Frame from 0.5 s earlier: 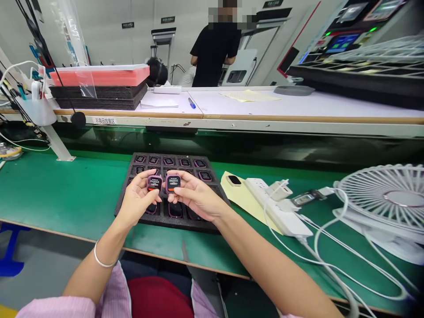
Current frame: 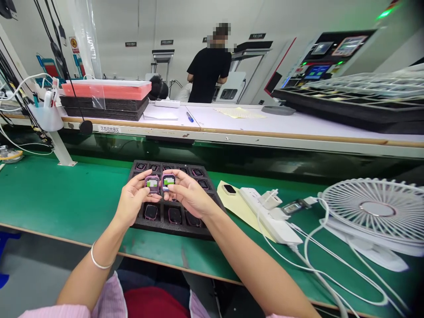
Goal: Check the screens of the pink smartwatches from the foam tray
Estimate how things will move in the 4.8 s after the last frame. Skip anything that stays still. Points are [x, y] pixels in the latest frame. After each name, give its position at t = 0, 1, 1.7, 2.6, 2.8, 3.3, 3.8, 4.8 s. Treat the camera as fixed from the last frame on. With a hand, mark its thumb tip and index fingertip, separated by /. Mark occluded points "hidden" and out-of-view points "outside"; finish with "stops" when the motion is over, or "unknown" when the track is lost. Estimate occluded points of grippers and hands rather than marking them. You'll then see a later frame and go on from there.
pink smartwatch: [152, 185] [169, 121] [179, 98] [178, 145] [176, 157] [175, 173] [172, 177] [171, 181]
pink smartwatch: [169, 183] [193, 119] [212, 94] [200, 146] [197, 159] [191, 174] [187, 179] [184, 181]
left hand: [153, 188]/[151, 171] [165, 127]/[171, 105] [193, 114]/[185, 71] [190, 157]/[182, 129] [189, 169]/[179, 143] [185, 181]/[178, 162] [181, 181]/[175, 168] [172, 185]/[172, 172]
right hand: [167, 187]/[164, 174] [200, 109]/[191, 104] [210, 112]/[211, 73] [197, 160]/[198, 133] [193, 171]/[193, 147] [188, 184]/[190, 165] [187, 181]/[185, 170] [185, 190]/[183, 175]

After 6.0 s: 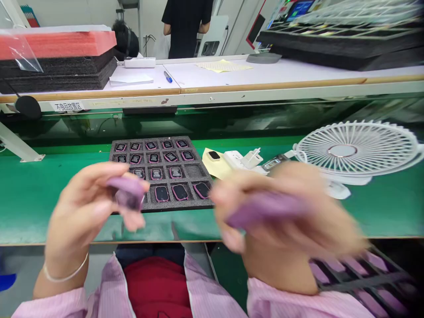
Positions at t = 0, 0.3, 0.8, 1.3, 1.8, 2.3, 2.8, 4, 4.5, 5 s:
pink smartwatch: [127, 192] [148, 168] [149, 172] [149, 174] [147, 177] [146, 175] [144, 176] [146, 173] stops
pink smartwatch: [268, 209] [166, 168] [165, 171] [165, 173] [164, 176] [162, 175] [162, 175] [165, 173] stops
left hand: [132, 190]/[133, 164] [154, 176]/[150, 156] [156, 179]/[148, 165] [155, 176]/[148, 167] [152, 175]/[149, 168] [153, 176]/[148, 167] [151, 173]/[146, 168] [152, 173]/[147, 165] [152, 181]/[147, 160] [154, 178]/[148, 164]
right hand: [235, 168]/[197, 170] [166, 174]/[161, 156] [164, 180]/[160, 162] [162, 176]/[160, 165] [163, 176]/[159, 168] [161, 177]/[157, 167] [161, 177]/[157, 168] [161, 172]/[160, 167] [164, 181]/[160, 163] [164, 182]/[160, 163]

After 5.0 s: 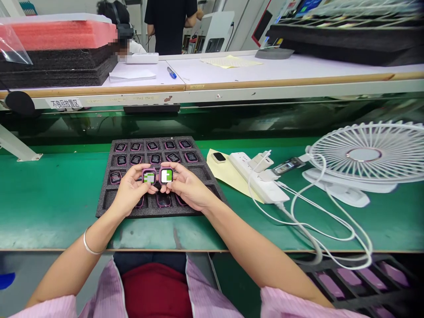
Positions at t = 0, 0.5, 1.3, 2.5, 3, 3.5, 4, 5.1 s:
left hand: [155, 182]/[149, 166] [152, 179]/[148, 170] [154, 178]/[148, 169] [151, 173]/[145, 169] [152, 176]/[146, 166] [153, 180]/[146, 165] [150, 170]/[146, 169] [149, 178]/[144, 162]
right hand: [166, 186]/[162, 165] [166, 177]/[161, 169] [163, 179]/[162, 171] [165, 173]/[164, 169] [164, 176]/[163, 169] [163, 185]/[160, 167] [163, 179]/[163, 170] [173, 164]/[165, 167]

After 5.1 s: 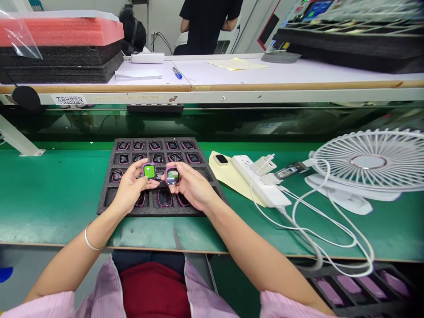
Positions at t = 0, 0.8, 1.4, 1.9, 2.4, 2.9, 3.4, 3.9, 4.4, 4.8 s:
pink smartwatch: [149, 171] [150, 172] [148, 178] [150, 172] [189, 168] [114, 193] stops
pink smartwatch: [172, 176] [172, 176] [172, 178] [175, 172] [210, 164] [201, 175] stops
pink smartwatch: [140, 200] [140, 200] [140, 200] [140, 200] [140, 200] [140, 200] [140, 200] [143, 183] [144, 173] [144, 174]
pink smartwatch: [165, 199] [165, 199] [165, 199] [165, 199] [165, 199] [165, 199] [165, 199] [170, 187] [163, 176] [162, 176]
left hand: [151, 177]/[147, 161] [151, 180]/[148, 161] [150, 173]/[148, 166] [160, 182]/[149, 159] [192, 178]/[190, 164] [119, 201]/[117, 186] [132, 196]/[126, 189] [149, 186]/[144, 182] [153, 176]/[149, 167] [152, 177]/[148, 166]
right hand: [176, 164]/[167, 166] [176, 163]/[167, 166] [169, 170]/[167, 170] [178, 170]/[172, 161] [207, 173]/[204, 159] [205, 170]/[202, 155] [165, 199]/[166, 195] [163, 190]/[169, 186] [165, 177]/[158, 167] [164, 180]/[158, 167]

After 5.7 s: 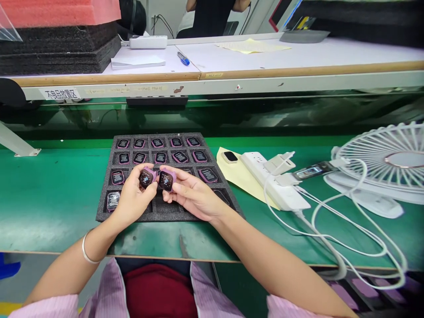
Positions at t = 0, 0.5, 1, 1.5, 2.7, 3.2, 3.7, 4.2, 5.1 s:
pink smartwatch: [146, 177] [147, 177] [147, 178] [147, 177] [147, 177] [149, 173] [154, 176] [156, 179] [157, 180]
pink smartwatch: [166, 180] [167, 181] [169, 182] [170, 181] [170, 182] [171, 176] [173, 175] stops
right hand: [172, 186]/[160, 168] [172, 187]/[161, 169] [175, 188]/[163, 170] [176, 186]/[164, 170] [175, 188]/[163, 171] [175, 177]/[165, 163] [175, 180]/[168, 164] [173, 182]/[167, 167] [172, 188]/[168, 168]

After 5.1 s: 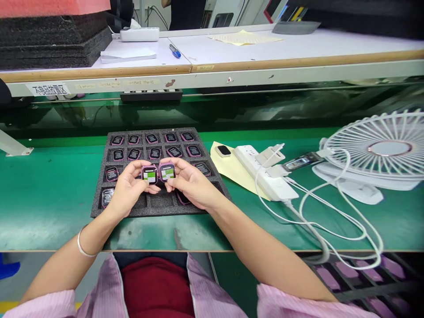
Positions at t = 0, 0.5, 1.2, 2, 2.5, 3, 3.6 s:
pink smartwatch: [150, 175] [152, 177] [151, 176] [148, 170] [119, 192] [2, 286] [141, 165]
pink smartwatch: [168, 172] [170, 174] [168, 173] [167, 170] [167, 215] [179, 215] [166, 160]
right hand: [165, 182]/[161, 163] [165, 173]/[163, 165] [166, 179]/[162, 165] [165, 180]/[162, 162] [165, 243]/[160, 190] [187, 259]/[173, 193] [169, 154]/[162, 149]

